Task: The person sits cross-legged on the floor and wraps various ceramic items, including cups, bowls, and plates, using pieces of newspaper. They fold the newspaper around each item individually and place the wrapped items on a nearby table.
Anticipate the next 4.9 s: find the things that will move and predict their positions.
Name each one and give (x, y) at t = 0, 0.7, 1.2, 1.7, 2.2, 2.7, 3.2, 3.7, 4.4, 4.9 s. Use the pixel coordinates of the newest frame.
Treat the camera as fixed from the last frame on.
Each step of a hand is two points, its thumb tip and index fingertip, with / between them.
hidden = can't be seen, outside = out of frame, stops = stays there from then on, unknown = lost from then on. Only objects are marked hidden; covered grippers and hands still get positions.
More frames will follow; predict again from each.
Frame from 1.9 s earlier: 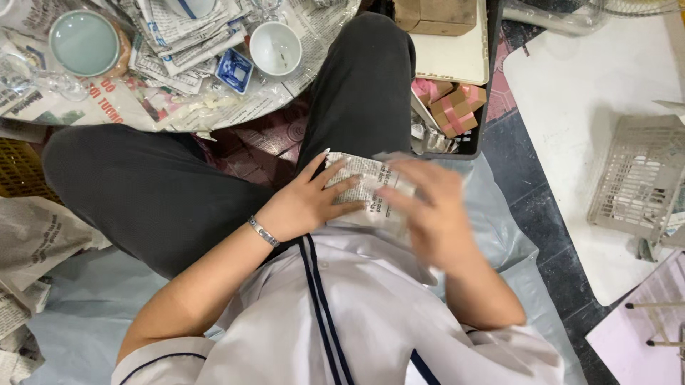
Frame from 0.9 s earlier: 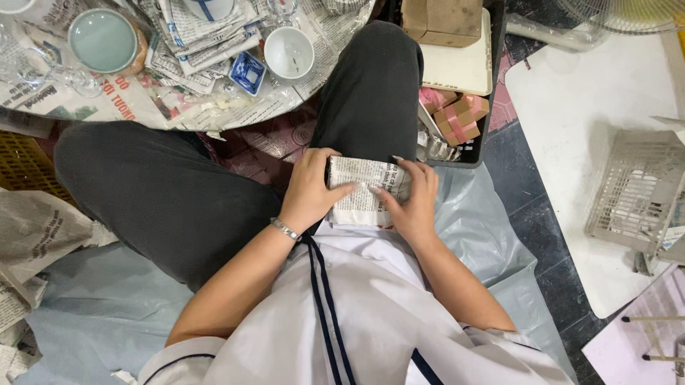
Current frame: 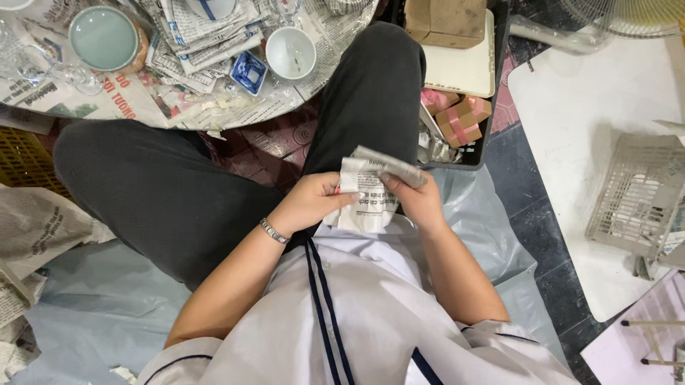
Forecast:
small black-print newspaper piece: (371, 190) (350, 199) (368, 176) (369, 190) (366, 183) (343, 199) (338, 203) (281, 155) (191, 65) (106, 42)
left hand: (355, 198)/(362, 187) (334, 183)/(348, 170) (371, 224)/(379, 206) (361, 234)/(372, 176) (363, 203)/(353, 163) (352, 212)/(348, 163) (351, 215)/(345, 184) (283, 162)/(284, 151) (188, 67)/(192, 61) (112, 46)/(118, 63)
right hand: (384, 176)/(380, 165) (375, 202)/(344, 196) (381, 200)/(371, 188) (391, 211)/(380, 198) (377, 180)/(399, 160) (365, 206)/(361, 203) (359, 198)/(363, 194) (303, 155)/(295, 136) (216, 53)/(208, 36) (205, 47)/(198, 32)

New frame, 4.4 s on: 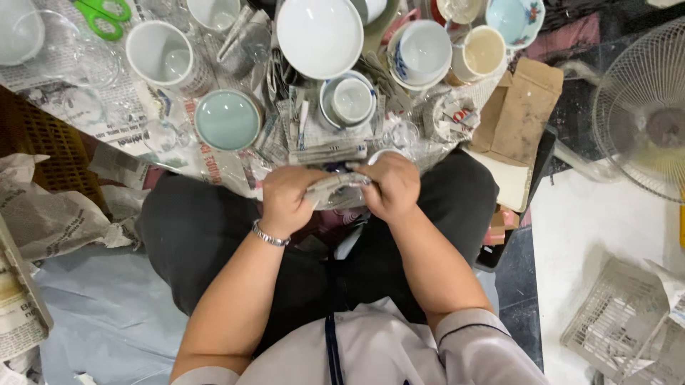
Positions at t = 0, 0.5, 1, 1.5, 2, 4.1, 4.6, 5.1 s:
small black-print newspaper piece: (337, 188) (288, 177) (230, 75) (236, 47) (254, 30) (254, 54) stops
left hand: (326, 180)/(329, 174) (283, 168)/(279, 176) (230, 87)/(208, 98) (232, 61)/(217, 59) (229, 59)/(217, 17) (272, 127)/(260, 111) (262, 127)/(256, 111) (245, 141)/(248, 124)
right hand: (354, 176)/(357, 166) (350, 172)/(351, 162) (361, 159)/(361, 148) (367, 158)/(361, 141) (369, 157)/(365, 138) unknown

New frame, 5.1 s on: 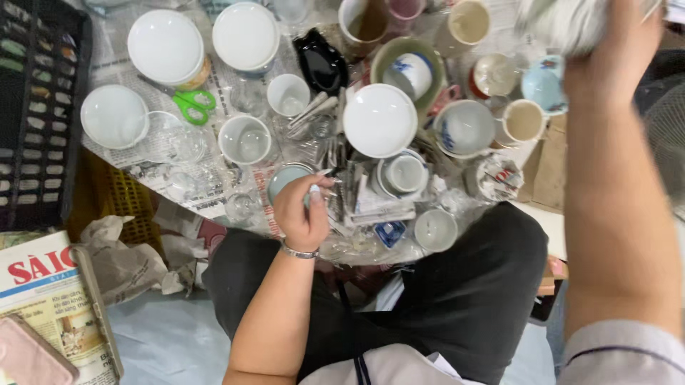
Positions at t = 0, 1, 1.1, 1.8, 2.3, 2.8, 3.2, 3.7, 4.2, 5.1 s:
newspaper sheet with blue headline: (573, 21) (436, 301) (439, 305) (426, 305) (439, 356) (432, 354) (453, 341) (414, 283) (424, 283) (421, 276)
white plate with colorful motifs: hidden hidden hidden hidden hidden (454, 378) (565, 184) (592, 7) (532, 16) hidden
left hand: (315, 189)/(318, 175) (423, 342)/(427, 337) (418, 348)/(423, 344) (411, 330)/(404, 313) (415, 330)/(412, 313) (420, 339)/(428, 326) (406, 321)/(427, 304) (401, 304)/(410, 296) (411, 315)/(418, 301) (409, 326)/(409, 315)
right hand: (609, 16)/outside (474, 290)/(461, 268) (472, 288)/(459, 266) (471, 282)/(451, 265) outside/(439, 373) (479, 363)/(474, 356) (586, 190)/(569, 172) (619, 17)/(639, 4) (561, 16)/(577, 16) (503, 267)/(527, 239)

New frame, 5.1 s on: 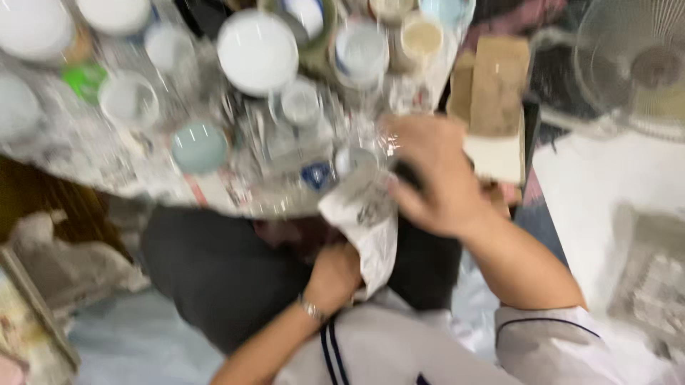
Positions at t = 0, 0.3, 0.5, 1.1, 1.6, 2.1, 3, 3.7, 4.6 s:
newspaper sheet with blue headline: (366, 222) (368, 234) (421, 254) (426, 288) (428, 263) (419, 258) (417, 270) (418, 265) (429, 278)
left hand: (360, 273)/(359, 262) (393, 288)/(396, 273) (393, 304)/(397, 287) (382, 336)/(383, 300) (415, 263)/(422, 228) (364, 294)/(388, 279) (384, 274)/(380, 267) (384, 259)/(379, 249) (406, 284)/(419, 248)
right hand: (392, 177)/(394, 138) (366, 373)/(344, 350) (417, 300)/(412, 277) (448, 298)/(441, 259) (473, 301)/(451, 283) (464, 301)/(461, 290) (466, 268)/(466, 254) (471, 259)/(470, 255) (468, 285)/(470, 275)

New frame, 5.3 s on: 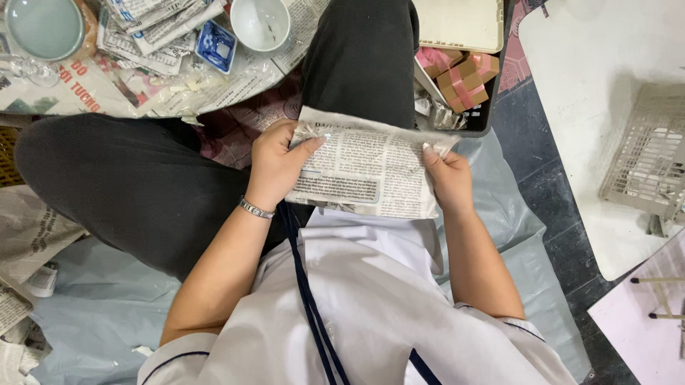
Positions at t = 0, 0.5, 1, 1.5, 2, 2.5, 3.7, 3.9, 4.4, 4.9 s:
newspaper sheet with blue headline: (366, 167) (372, 154) (353, 149) (367, 174) (359, 166) (351, 140) (370, 163) (370, 154) (355, 152) (232, 123)
left hand: (321, 140)/(313, 132) (333, 170)/(342, 135) (358, 185)/(384, 172) (348, 202)/(382, 203) (333, 189)/(347, 181) (326, 150)/(301, 123) (372, 228)/(370, 187) (353, 189)/(340, 174) (341, 154)/(311, 144) (219, 150)/(214, 136)
right hand: (425, 153)/(417, 151) (419, 162)/(429, 161) (412, 201)/(427, 171) (425, 176)/(386, 175) (399, 181)/(397, 164) (385, 137)/(394, 109) (397, 186)/(392, 175) (398, 159)/(399, 151) (386, 143)/(395, 134) (267, 136)/(273, 61)

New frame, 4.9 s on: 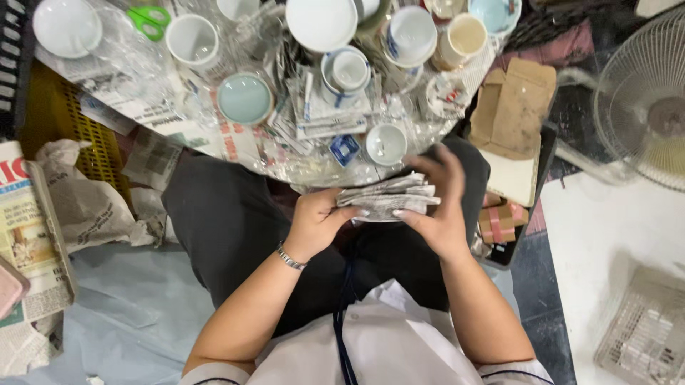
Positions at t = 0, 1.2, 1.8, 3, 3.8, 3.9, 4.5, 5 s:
newspaper sheet with blue headline: (387, 197) outside outside (269, 19) (279, 16) (288, 15) stops
left hand: (358, 208)/(356, 196) (294, 54)/(244, 12) (294, 58)/(254, 24) (283, 45)/(258, 28) (273, 38)/(256, 26) (269, 34)/(256, 26) (266, 26)/(261, 18) (265, 28)/(264, 22)
right hand: (405, 214)/(432, 169) outside outside (273, 2)/(259, 5) (285, 0)/outside outside outside outside

